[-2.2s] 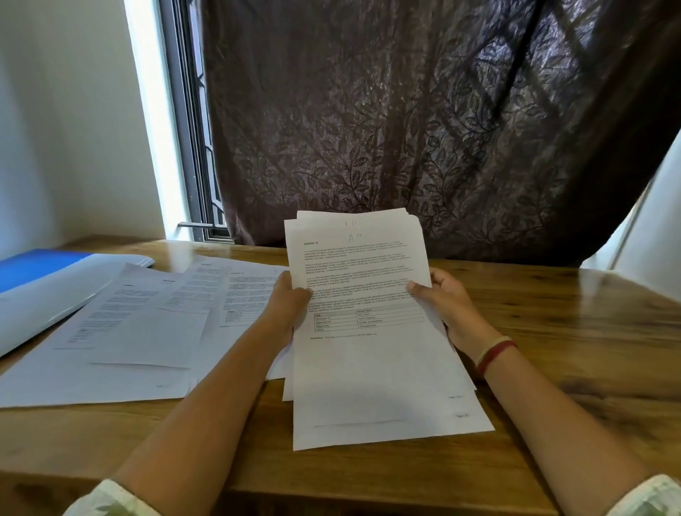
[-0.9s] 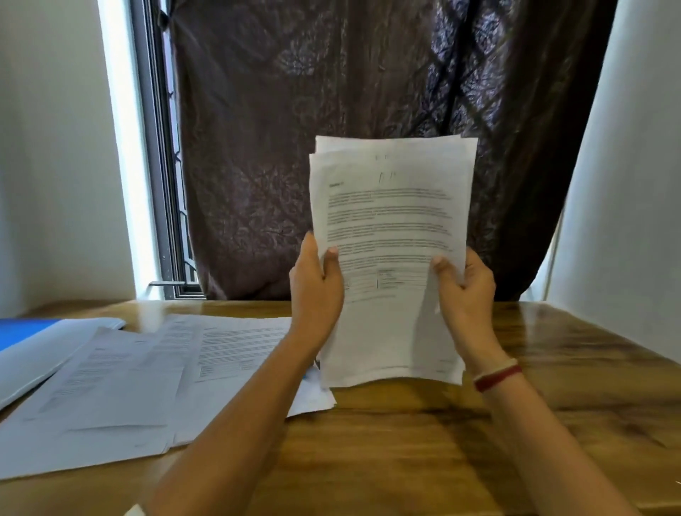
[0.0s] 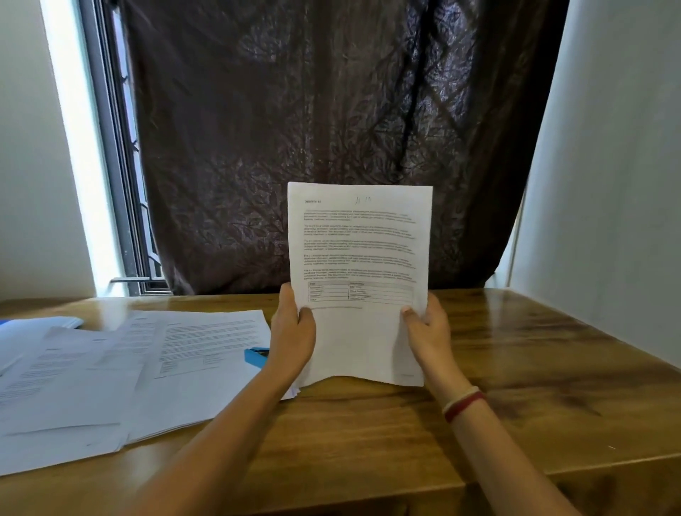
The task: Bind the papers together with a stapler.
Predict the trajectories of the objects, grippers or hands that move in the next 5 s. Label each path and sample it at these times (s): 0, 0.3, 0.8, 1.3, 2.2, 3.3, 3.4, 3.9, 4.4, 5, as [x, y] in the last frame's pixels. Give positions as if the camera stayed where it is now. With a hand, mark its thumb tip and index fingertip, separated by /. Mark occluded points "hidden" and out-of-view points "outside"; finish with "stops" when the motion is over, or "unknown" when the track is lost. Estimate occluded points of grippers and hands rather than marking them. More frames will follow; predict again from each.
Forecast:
stack of printed papers: [360, 282] [358, 284] [359, 284] [330, 293] [301, 354] [295, 387] [302, 402] [308, 430] [317, 434] [319, 439]
left hand: [310, 295]/[305, 283] [304, 306]/[304, 294] [297, 320]/[301, 309] [260, 306]/[265, 301] [241, 346]/[243, 350] [235, 337]/[234, 327] [248, 339]/[245, 327] [273, 344]/[272, 332] [281, 347]/[280, 336] [278, 347]/[290, 328]
right hand: [406, 300]/[409, 287] [404, 311]/[406, 297] [403, 315]/[403, 304] [375, 312]/[370, 305] [344, 324]/[340, 315] [332, 330]/[331, 321] [340, 329]/[340, 318] [315, 327]/[311, 333] [288, 321]/[280, 321] [296, 328]/[289, 330]

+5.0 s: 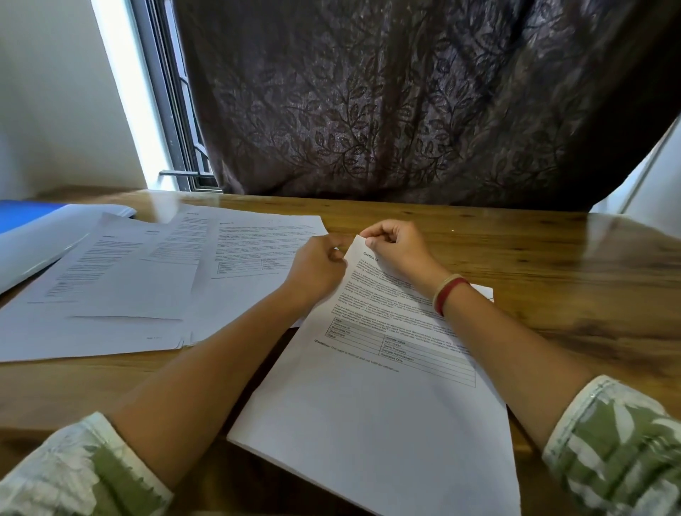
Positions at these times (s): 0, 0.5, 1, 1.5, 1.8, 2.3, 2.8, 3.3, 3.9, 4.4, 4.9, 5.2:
stack of printed papers: [388, 360] [389, 359] [386, 359] [382, 365] [383, 376] [382, 377] [380, 377] [369, 366] [371, 357] [377, 356] stops
small blue stapler: hidden hidden hidden hidden [331, 257] [331, 257] [366, 227] [384, 238] [374, 229] [368, 224] stops
left hand: [346, 257]/[359, 237] [351, 257]/[366, 241] [350, 255]/[365, 246] [348, 253]/[352, 247] [343, 271]/[335, 267] [342, 276]/[333, 268] [343, 274]/[338, 270] [337, 264]/[332, 262] [342, 255]/[337, 254] [344, 250]/[342, 251] [347, 251]/[347, 252] [348, 250]/[350, 253]
right hand: [366, 238]/[359, 238] [364, 241]/[359, 240] [362, 244]/[358, 240] [357, 247]/[353, 244] [346, 257]/[343, 255] [304, 252]/[310, 248] [362, 212]/[361, 218] [375, 239]/[375, 222] [367, 229]/[373, 221] [363, 219]/[368, 209] [359, 220]/[366, 212] [356, 217]/[362, 215]

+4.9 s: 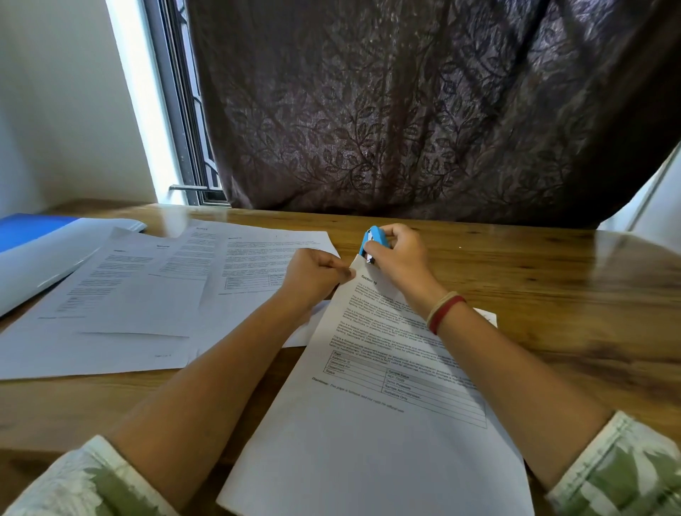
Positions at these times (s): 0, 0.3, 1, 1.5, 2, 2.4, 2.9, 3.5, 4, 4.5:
stack of printed papers: [386, 378] [388, 378] [389, 378] [388, 379] [386, 379] [384, 379] [380, 381] [378, 388] [370, 388] [371, 387]
small blue stapler: [373, 243] [374, 242] [362, 243] [360, 244] [358, 246] [356, 247] [353, 251] [342, 256] [343, 256] [361, 247]
left hand: [356, 268]/[356, 270] [357, 267]/[359, 271] [356, 268]/[357, 272] [353, 268]/[353, 269] [354, 266]/[354, 266] [353, 269]/[350, 269] [352, 273]/[348, 271] [359, 254]/[344, 266] [359, 248]/[346, 266] [355, 277]/[347, 274]
right hand: [368, 238]/[375, 230] [365, 235]/[371, 233] [357, 223]/[355, 227] [364, 233]/[348, 234] [361, 247]/[351, 258] [359, 250]/[351, 258] [353, 254]/[349, 261] [349, 271]/[341, 266] [344, 264]/[340, 265] [359, 243]/[356, 250]

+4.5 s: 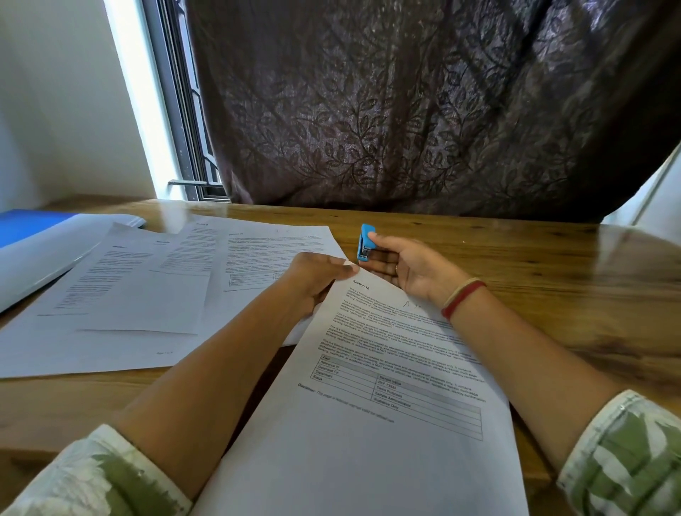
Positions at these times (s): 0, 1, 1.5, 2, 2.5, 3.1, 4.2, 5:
stack of printed papers: [376, 383] [372, 346] [377, 305] [378, 303] [384, 277] [395, 265] [288, 285] [358, 278]
small blue stapler: [366, 241] [415, 226] [489, 254] [502, 261] stops
loose pile of printed sheets: [179, 287] [179, 287] [179, 287] [179, 287] [179, 287] [179, 287] [161, 298] [303, 303]
left hand: [358, 272]/[350, 269] [338, 269]/[340, 265] [307, 248]/[307, 241] [308, 247]/[311, 241] [298, 248]/[303, 239] [322, 229]/[326, 234] [148, 257]/[92, 260] [293, 268]/[281, 262]
right hand: [363, 237]/[359, 245] [414, 228]/[413, 230] [489, 262]/[505, 254] [431, 235]/[444, 220] [306, 303]/[308, 259] [319, 275]/[319, 255] [323, 280]/[341, 260] [390, 263]/[403, 264]

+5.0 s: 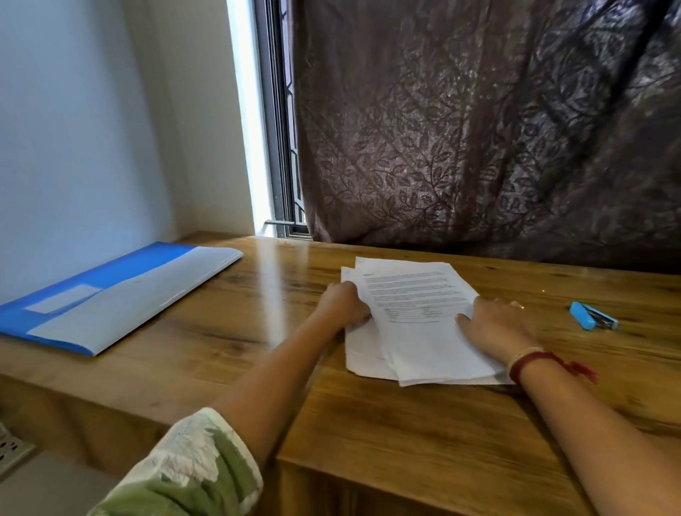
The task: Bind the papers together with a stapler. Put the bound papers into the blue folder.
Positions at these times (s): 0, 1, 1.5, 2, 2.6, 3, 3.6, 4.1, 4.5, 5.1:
stack of printed papers: [426, 319] [439, 312] stops
blue folder with white flap: [119, 289] [119, 289] [140, 294] [232, 318] [273, 320] [269, 322] [281, 319] [292, 320] [288, 319] [234, 321]
loose pile of printed sheets: [372, 338] [389, 335] stops
left hand: [364, 304]/[354, 298] [234, 279]/[216, 257] [154, 290]/[132, 296] [229, 314]/[238, 310] [258, 308]/[256, 302] [251, 299]/[254, 301] [267, 305]/[256, 303] [267, 303]/[256, 300] [240, 305]/[249, 294] [391, 316]/[374, 292]
right hand: [458, 308]/[472, 310] [238, 312]/[245, 282] [205, 311]/[214, 286] [276, 293]/[289, 295] [287, 309]/[309, 306] [260, 291]/[264, 284] [328, 268]/[325, 273] [405, 285]/[411, 292] [410, 303]/[414, 313] [446, 281]/[455, 284]

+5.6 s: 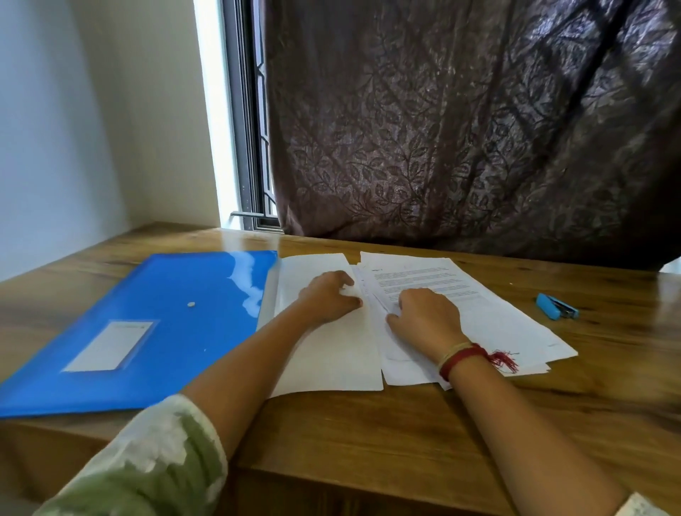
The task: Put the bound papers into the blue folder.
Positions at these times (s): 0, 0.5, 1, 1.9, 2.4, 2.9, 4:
stack of printed papers: [458, 309] [472, 301] [430, 294] [362, 318] [343, 311] [311, 303] [196, 321]
blue folder with white flap: [189, 325] [189, 325] [189, 325] [180, 322] [170, 326] [174, 330] [189, 323]
left hand: [361, 295]/[351, 284] [376, 260]/[372, 258] [352, 240]/[359, 248] [266, 292]/[244, 286] [249, 265]/[233, 263] [252, 291]/[254, 274] [271, 298]/[262, 282]
right hand: [385, 305]/[397, 307] [384, 304]/[396, 301] [469, 268]/[476, 278] [391, 299]/[398, 277] [381, 288]/[367, 259] [327, 288]/[334, 258] [316, 283]/[316, 276]

